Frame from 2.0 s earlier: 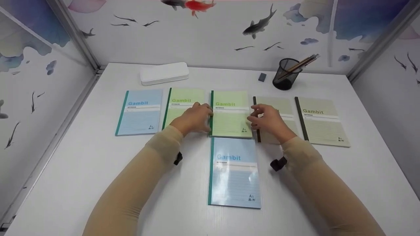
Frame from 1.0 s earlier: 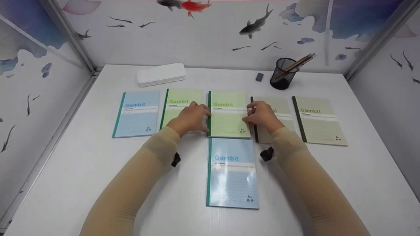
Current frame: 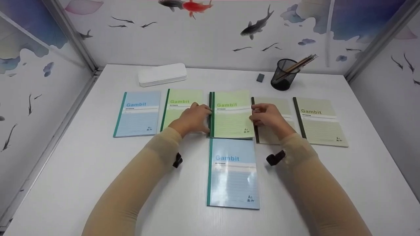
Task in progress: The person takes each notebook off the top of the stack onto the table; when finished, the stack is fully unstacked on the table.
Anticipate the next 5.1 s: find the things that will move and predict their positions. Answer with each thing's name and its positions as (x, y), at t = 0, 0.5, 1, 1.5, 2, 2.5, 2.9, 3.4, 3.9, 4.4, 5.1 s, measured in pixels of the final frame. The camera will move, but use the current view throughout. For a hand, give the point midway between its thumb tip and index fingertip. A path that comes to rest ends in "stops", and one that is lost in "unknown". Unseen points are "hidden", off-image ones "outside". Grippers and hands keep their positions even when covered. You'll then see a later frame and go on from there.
light green Gambit notebook: (232, 114) (236, 115) (239, 119) (255, 128) (273, 143) (280, 158) (286, 169) (289, 173) (287, 178) stops
right hand: (253, 113) (257, 115) (263, 119) (280, 129) (296, 141) (304, 155) (307, 163) (311, 168) (310, 171) (304, 178) (295, 167)

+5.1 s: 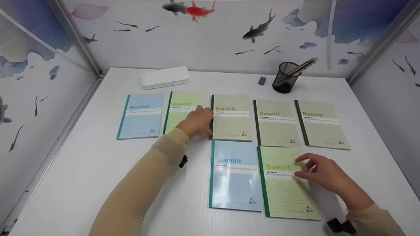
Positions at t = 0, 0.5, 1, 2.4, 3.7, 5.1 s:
tan Gambit notebook with black spine: (232, 117) (232, 117) (232, 117) (232, 117) (232, 115) (198, 127)
left hand: (215, 128) (215, 128) (215, 128) (216, 123) (218, 112) (183, 127)
right hand: (297, 169) (281, 148) (260, 131) (251, 123) (251, 123) (248, 125)

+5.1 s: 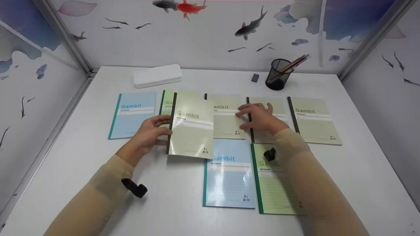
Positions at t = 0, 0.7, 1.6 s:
tan Gambit notebook with black spine: (191, 125) (178, 154) (176, 169)
left hand: (176, 125) (163, 151) (163, 163)

